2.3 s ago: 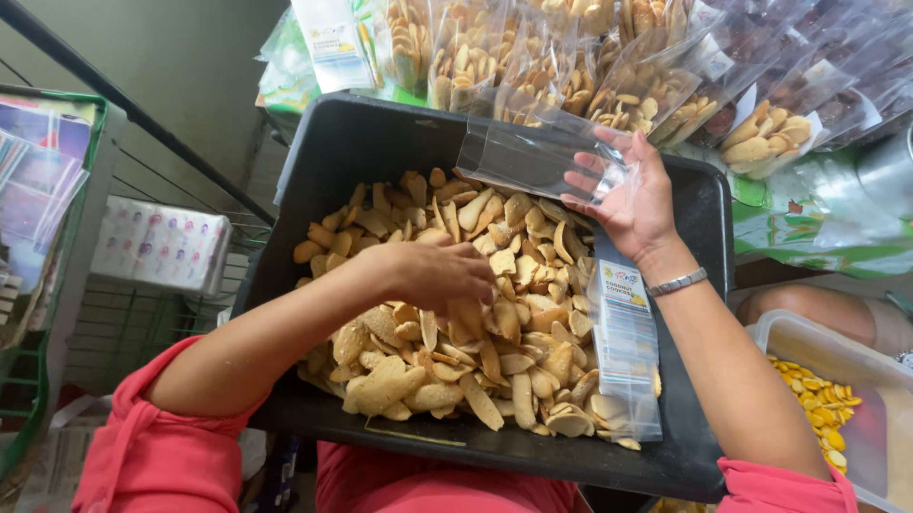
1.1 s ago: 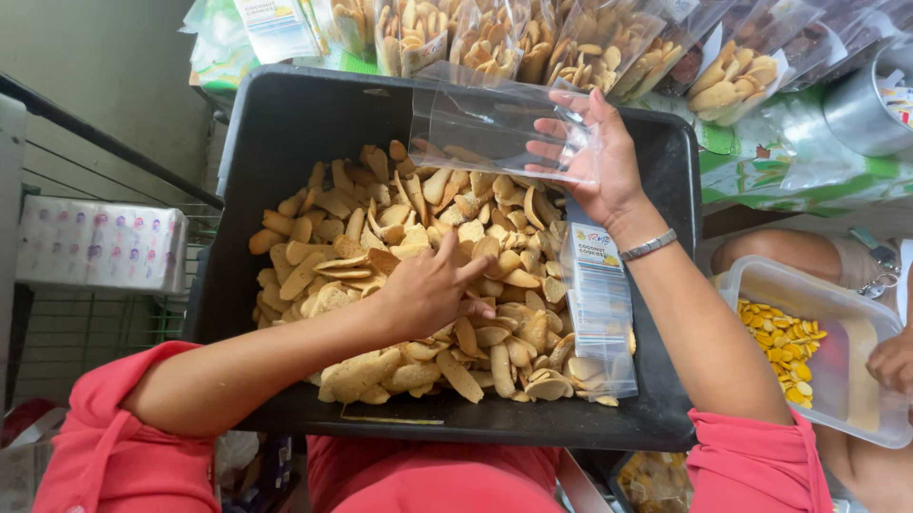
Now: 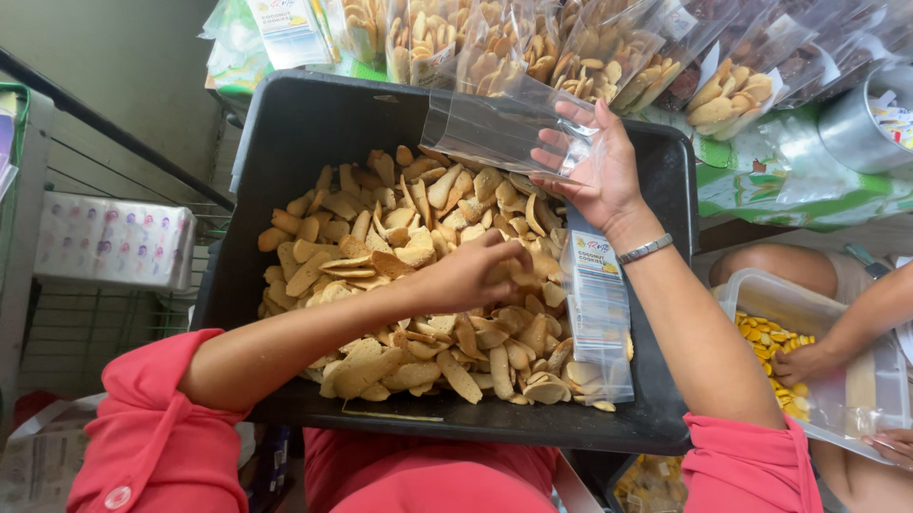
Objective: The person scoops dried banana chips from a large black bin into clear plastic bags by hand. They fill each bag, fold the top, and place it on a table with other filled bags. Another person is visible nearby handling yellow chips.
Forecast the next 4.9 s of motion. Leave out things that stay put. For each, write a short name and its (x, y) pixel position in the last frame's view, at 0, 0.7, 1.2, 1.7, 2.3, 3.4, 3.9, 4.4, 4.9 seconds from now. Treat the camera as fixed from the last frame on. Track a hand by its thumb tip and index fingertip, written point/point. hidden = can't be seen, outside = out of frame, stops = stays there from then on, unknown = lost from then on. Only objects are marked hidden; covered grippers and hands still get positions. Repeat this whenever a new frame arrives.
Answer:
clear plastic bag: (514, 131) (516, 127) (524, 124) (556, 120) (453, 213) (465, 187) (528, 108) stops
handful of banana chips: hidden (536, 252) (524, 280) (425, 111) (484, 214) (502, 185) (557, 121) (553, 127) (547, 129)
left hand: (513, 291)/(526, 267) (502, 270)/(518, 254) (502, 311)/(525, 281) (413, 154)/(414, 124) (476, 253)/(493, 231) (474, 202)/(485, 180) (351, 280)/(357, 211) (351, 277)/(392, 223) (368, 253)/(380, 217)
right hand: (608, 103)/(561, 109) (616, 100)/(566, 105) (621, 98)/(569, 101) (656, 88)/(604, 91) (519, 158)/(473, 168) (564, 138)/(511, 130) (644, 88)/(594, 73) (640, 86)/(587, 75) (630, 88)/(578, 79)

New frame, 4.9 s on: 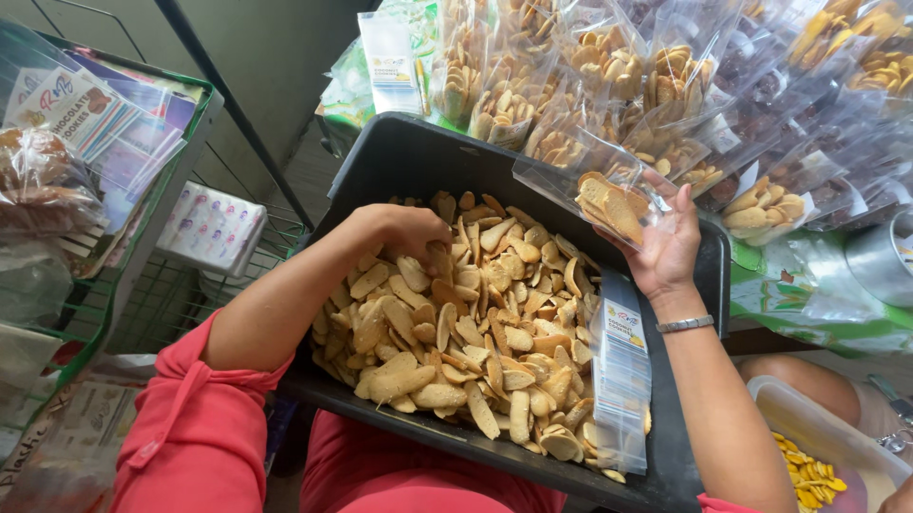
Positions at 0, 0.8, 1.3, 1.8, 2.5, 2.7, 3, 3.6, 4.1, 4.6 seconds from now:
handful of banana chips: hidden hidden hidden hidden (481, 242) (498, 255) (495, 262) (506, 229) (512, 252) (509, 243)
left hand: (431, 280)/(445, 252) (448, 237)/(471, 211) (463, 237)/(476, 227) (456, 234)/(468, 225) (466, 289)/(480, 223) (487, 289)/(507, 233) (482, 295)/(509, 237) (506, 257)/(510, 213) (510, 271)/(523, 231) (509, 274)/(513, 210)

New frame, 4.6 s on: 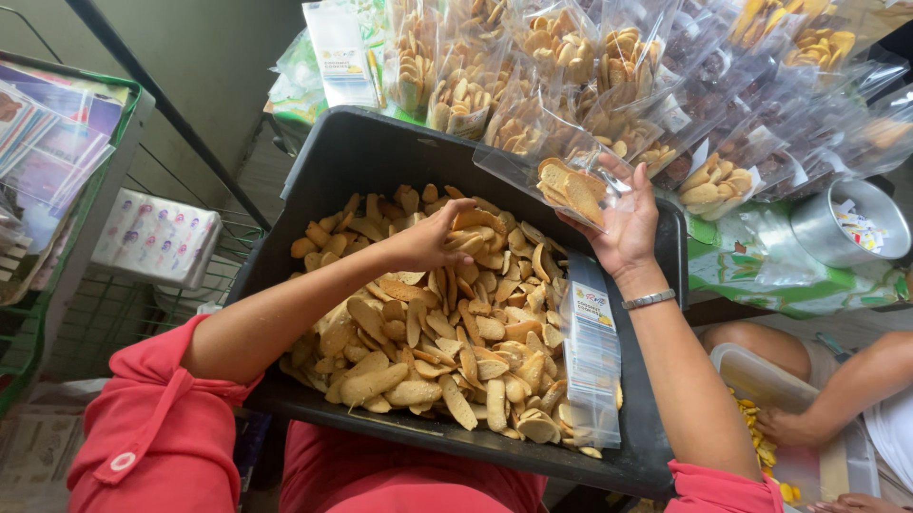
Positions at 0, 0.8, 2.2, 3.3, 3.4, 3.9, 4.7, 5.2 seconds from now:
clear plastic bag: (553, 174) (555, 171) (521, 199) (527, 195) (556, 183) (560, 165) (557, 175) (552, 177)
handful of banana chips: (572, 191) (573, 189) (542, 218) hidden hidden hidden hidden hidden
handful of banana chips: (472, 232) (444, 182) (482, 184) (553, 211) (572, 195) stops
left hand: (474, 264)/(474, 200) (446, 191)/(444, 187) (472, 189)/(482, 161) (443, 184)/(452, 173) (426, 179)/(427, 168) (378, 296)/(384, 275) (384, 329)/(418, 288) (452, 275)/(473, 246)
right hand: (648, 166)/(602, 157) (649, 168)/(606, 157) (596, 179)/(552, 181) (615, 177)/(570, 178) (640, 170)/(592, 164) (649, 164)/(599, 153) (645, 171)/(594, 161) (644, 168)/(594, 160)

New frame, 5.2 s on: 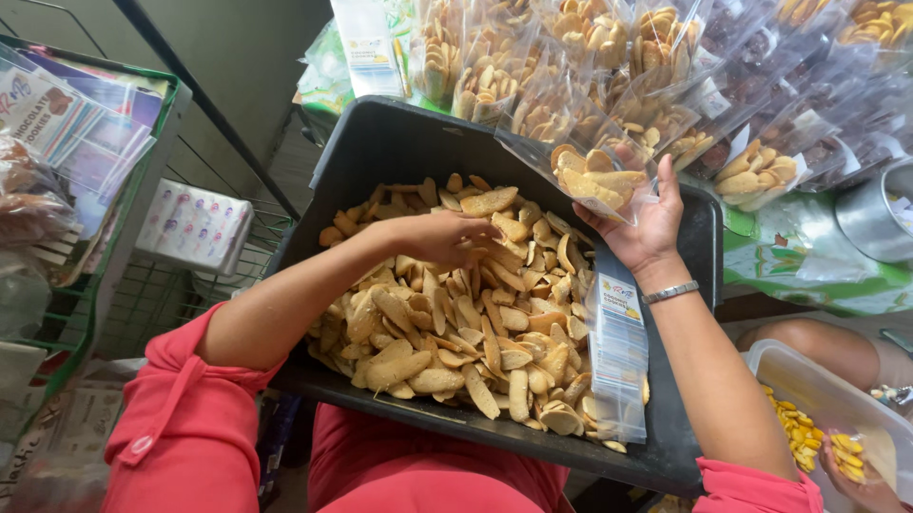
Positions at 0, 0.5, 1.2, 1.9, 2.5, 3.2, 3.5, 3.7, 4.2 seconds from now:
clear plastic bag: (576, 167) (581, 173) (581, 171) (574, 165) (523, 222) (515, 211) (513, 221) (519, 216) (514, 229)
handful of banana chips: hidden hidden (519, 264) (479, 127) (536, 225) (539, 208) (540, 223) (546, 219) (540, 235)
left hand: (473, 265)/(495, 236) (516, 267)/(531, 238) (514, 282)/(532, 258) (475, 140)/(474, 116) (516, 232)/(529, 220) (514, 243)/(527, 227) (513, 255)/(514, 248) (501, 241)/(509, 226) (503, 242)/(512, 231)
right hand: (673, 157)/(620, 149) (678, 164)/(626, 152) (679, 160)/(627, 149) (669, 157)/(616, 152) (599, 178)/(550, 186) (599, 179)/(563, 182) (582, 194)/(553, 192) (588, 196)/(565, 181) (573, 197)/(541, 191)

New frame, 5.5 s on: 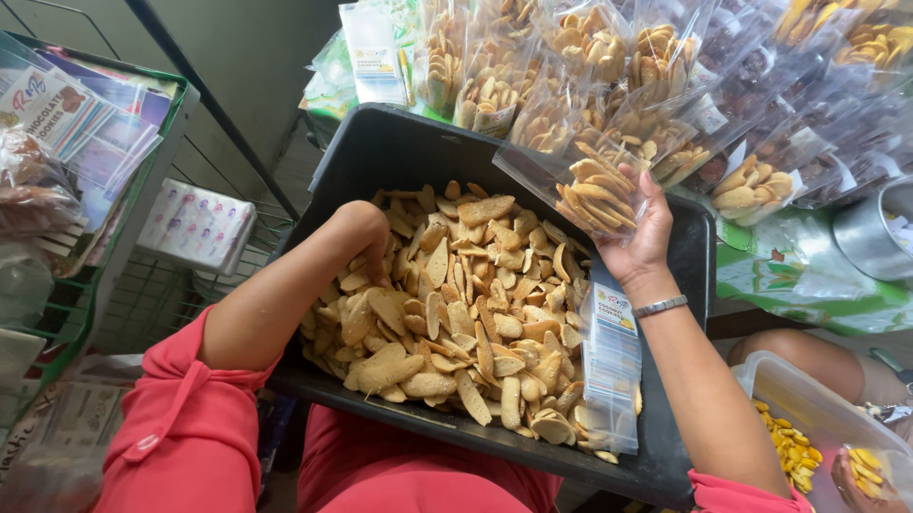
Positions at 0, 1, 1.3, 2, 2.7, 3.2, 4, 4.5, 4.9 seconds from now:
handful of banana chips: hidden hidden hidden hidden hidden (503, 242) (517, 285) (516, 296) (475, 154)
left hand: (381, 287)/(359, 265) (506, 283)/(516, 247) (485, 256)/(491, 246) (493, 221)/(485, 197) (480, 250)/(486, 222) (504, 257)/(491, 236) (515, 296)/(519, 264) (517, 313)/(537, 274) (467, 159)/(462, 150)

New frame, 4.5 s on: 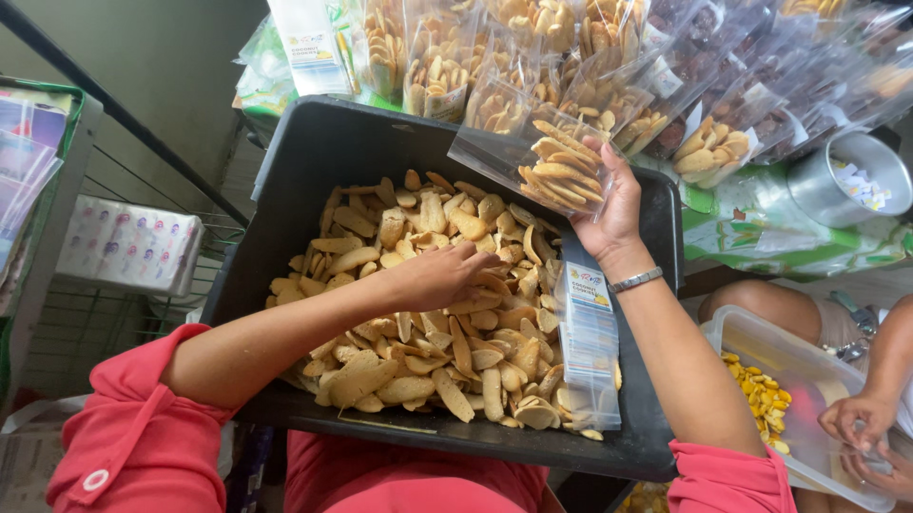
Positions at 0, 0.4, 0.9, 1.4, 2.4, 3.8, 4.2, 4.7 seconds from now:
clear plastic bag: (535, 161) (535, 161) (517, 172) (499, 188) (495, 191) (493, 187) (493, 189) (493, 201)
handful of banana chips: (564, 168) (563, 170) (544, 184) (529, 194) (531, 200) (527, 205) (526, 207) (528, 216)
handful of banana chips: (481, 281) (420, 137) (457, 162) (458, 177) (463, 181) (444, 166) (459, 173) (500, 194)
left hand: (483, 297)/(500, 256) (412, 143)/(407, 133) (438, 173)/(441, 136) (442, 184)/(443, 161) (447, 173)/(443, 162) (427, 150)/(421, 139) (430, 168)/(430, 146) (458, 196)/(468, 179)
right hand: (612, 149)/(588, 143) (612, 147)/(584, 144) (588, 155)/(557, 153) (569, 165)/(540, 160) (566, 164)/(534, 163) (568, 164)/(528, 163) (565, 166)/(526, 165) (558, 170)/(523, 176)

